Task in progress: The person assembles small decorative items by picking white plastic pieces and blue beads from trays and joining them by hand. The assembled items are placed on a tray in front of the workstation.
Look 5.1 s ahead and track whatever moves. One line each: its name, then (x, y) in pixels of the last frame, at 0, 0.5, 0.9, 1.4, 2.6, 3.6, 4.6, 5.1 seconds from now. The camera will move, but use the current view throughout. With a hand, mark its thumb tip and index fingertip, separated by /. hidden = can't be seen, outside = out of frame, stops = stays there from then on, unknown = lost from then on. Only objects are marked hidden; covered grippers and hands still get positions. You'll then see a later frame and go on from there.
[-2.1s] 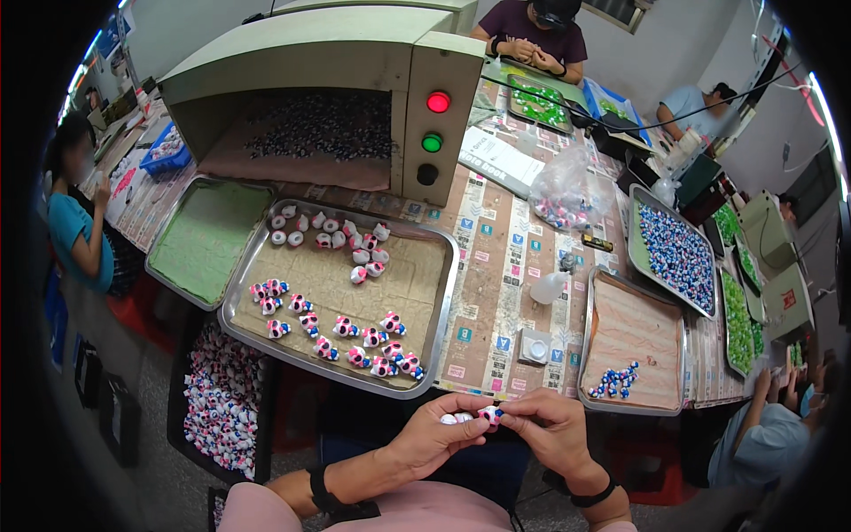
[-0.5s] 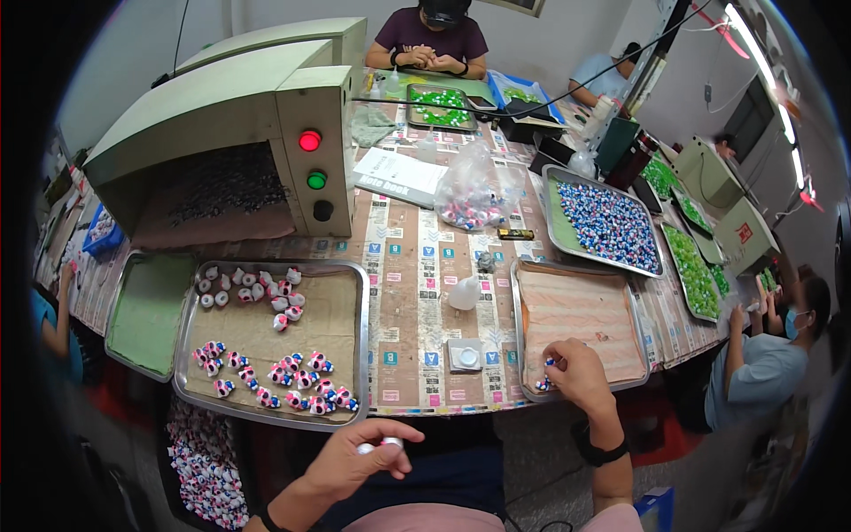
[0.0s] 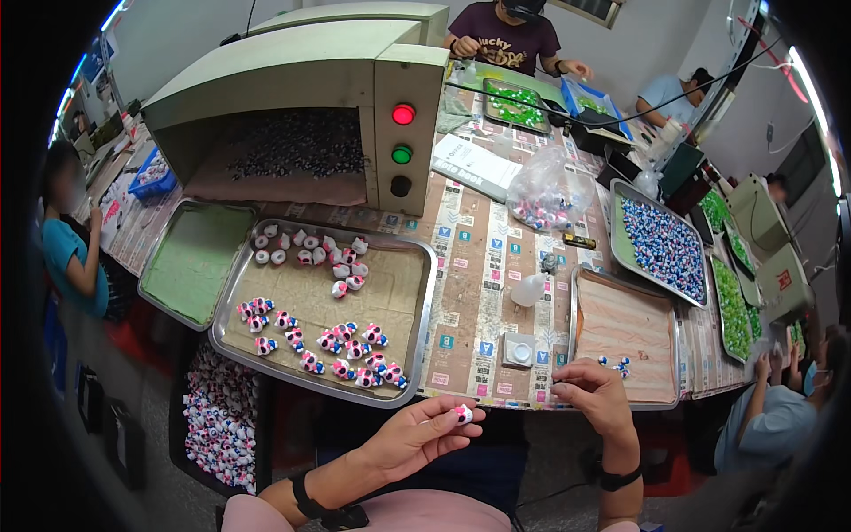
white and pink toy head: (463, 414) (460, 419) (460, 420) (470, 415) hidden (302, 323) stops
white and pink toy head: (417, 428) (424, 428) (425, 427) (433, 425) hidden (444, 417) (468, 418) (470, 421)
small blue toy body: (556, 380) (527, 354) (519, 350) (489, 412) hidden (311, 330) stops
small blue toy body: hidden hidden hidden hidden hidden (603, 350) (529, 351) (525, 351)
left hand: (452, 413)/(470, 403) (454, 418)/(472, 408) (454, 418)/(472, 408) (464, 419)/(475, 404) (335, 331)/(335, 315) (443, 419)/(457, 401) (458, 417)/(473, 408) (463, 421)/(479, 407)
right hand: (559, 387)/(557, 375) (535, 357)/(534, 350) (531, 355)/(531, 348) (505, 415)/(503, 400) (553, 398)/(555, 386) (601, 355)/(597, 346) (536, 358)/(533, 348) (532, 354)/(531, 347)

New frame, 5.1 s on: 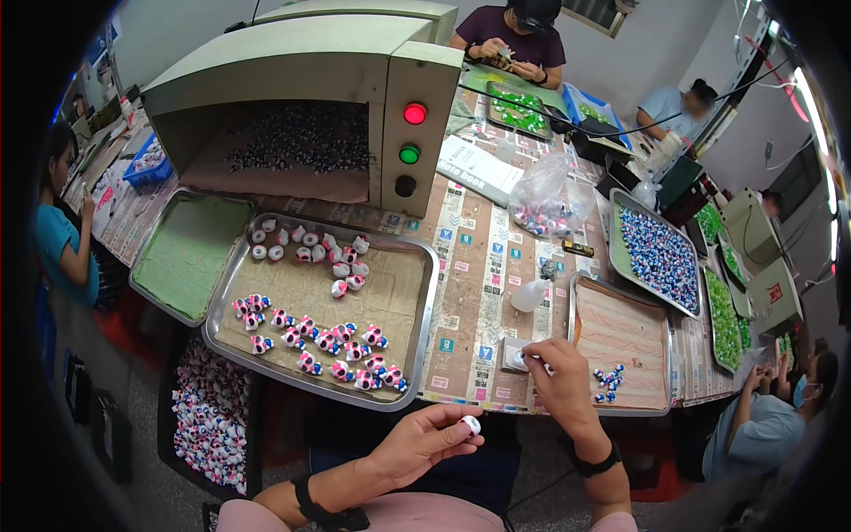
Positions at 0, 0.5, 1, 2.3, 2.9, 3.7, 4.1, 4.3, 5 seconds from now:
white and pink toy head: (469, 426) (472, 421) (472, 427) hidden hidden (323, 326) stops
white and pink toy head: hidden hidden hidden hidden hidden (407, 377) (452, 430) (461, 435) (462, 430)
small blue toy body: (524, 356) (490, 417) (482, 427) hidden hidden (330, 321) stops
small blue toy body: hidden hidden hidden hidden (597, 373) (551, 387) (540, 370) (536, 360) (525, 357)
left hand: (461, 425)/(476, 412) (465, 427)/(476, 408) (468, 435)/(474, 417) (359, 290)/(361, 258) (348, 277)/(352, 260) (392, 373)/(411, 365) (439, 429)/(456, 416) (448, 440)/(466, 422) (452, 432)/(469, 418)
right hand: (529, 360)/(529, 353) (496, 422)/(496, 408) (488, 431)/(487, 420) (572, 401)/(571, 391) (603, 380)/(605, 370) (550, 393)/(551, 380) (544, 376)/(542, 364) (540, 365)/(540, 354) (531, 362)/(529, 354)

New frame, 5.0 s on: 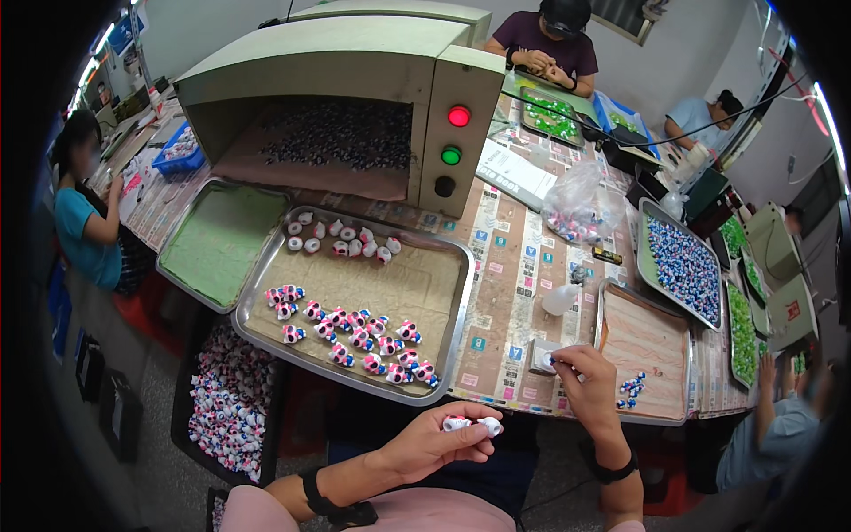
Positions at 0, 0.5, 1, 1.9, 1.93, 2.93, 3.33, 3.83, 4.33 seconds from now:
white and pink toy head: (489, 427) (493, 423) (492, 426) (438, 334) stops
white and pink toy head: (457, 424) (461, 421) (458, 422) (393, 357) (394, 361) (487, 419) (489, 428) (493, 423) (496, 425)
white and pink toy head: hidden hidden hidden hidden hidden (451, 440) (450, 445) (466, 424) (468, 425)
small blue toy body: (552, 359) (512, 424) (504, 428) (441, 345) stops
small blue toy body: hidden hidden hidden (626, 384) (624, 383) (572, 396) (555, 361) (544, 372) (508, 426)
left hand: (479, 429)/(495, 416) (483, 421)/(496, 410) (484, 424)/(494, 415) (422, 363)/(416, 353) (426, 369)/(419, 362) (476, 413)/(496, 406) (479, 426)/(497, 413) (482, 427)/(493, 415) (489, 429)/(495, 416)
right hand: (558, 365)/(557, 357) (519, 430)/(518, 415) (507, 438)/(507, 423) (626, 397)/(630, 387) (624, 398)/(627, 389) (577, 399)/(576, 386) (557, 366)/(558, 359) (550, 382)/(552, 371) (516, 432)/(515, 418)

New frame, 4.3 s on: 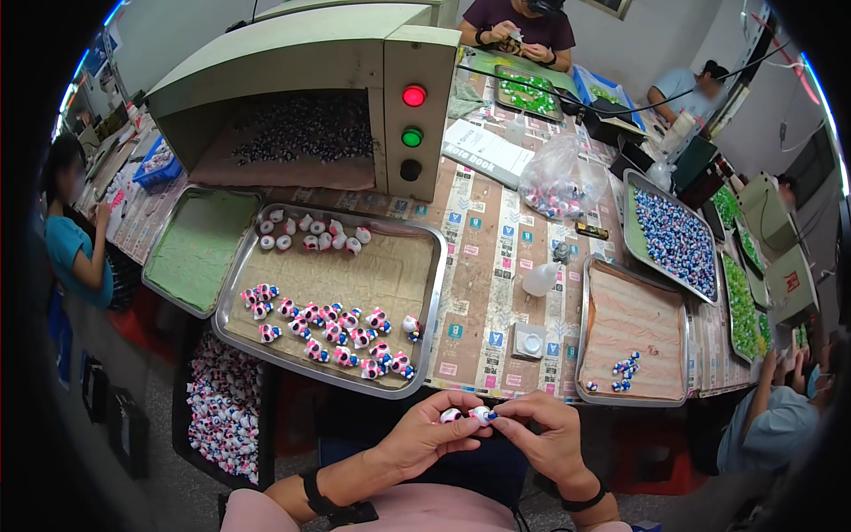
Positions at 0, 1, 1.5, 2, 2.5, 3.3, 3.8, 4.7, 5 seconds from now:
white and pink toy head: (480, 415) (396, 339) stops
white and pink toy head: (451, 416) (375, 344) (391, 364) (460, 406) (465, 417) (480, 407) (486, 410) (452, 387) (381, 315)
small blue toy body: (492, 416) (408, 343) stops
small blue toy body: hidden hidden (589, 385) (575, 381) (551, 352) (535, 350) (500, 408) (467, 389) (396, 317)
left hand: (472, 420)/(479, 406) (400, 350)/(401, 331) (403, 370)/(417, 348) (448, 403)/(473, 387) (458, 418)/(475, 402) (474, 414)/(489, 399) (481, 416)/(489, 398) (449, 394)/(450, 372) (391, 327)/(385, 307)
right hand: (500, 423)/(498, 408) (592, 385)/(594, 372) (595, 387)/(598, 381) (573, 387)/(575, 370) (550, 359)/(550, 346) (540, 359)/(540, 347) (505, 414)/(507, 398) (507, 419)/(507, 396) (579, 389)/(581, 378)

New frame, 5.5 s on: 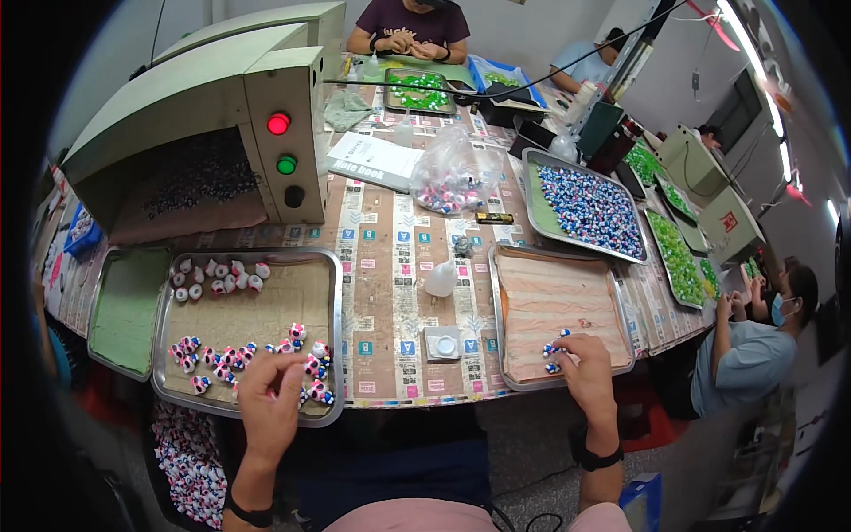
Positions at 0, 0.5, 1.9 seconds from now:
white and pink toy head: hidden (374, 417) (401, 428)
small blue toy body: (551, 348) (531, 339) (458, 346)
left hand: (300, 370)/(302, 359) (370, 423)/(382, 398) (388, 431)/(406, 412)
right hand: (560, 354)/(560, 343) (550, 347)/(544, 340) (466, 352)/(461, 340)

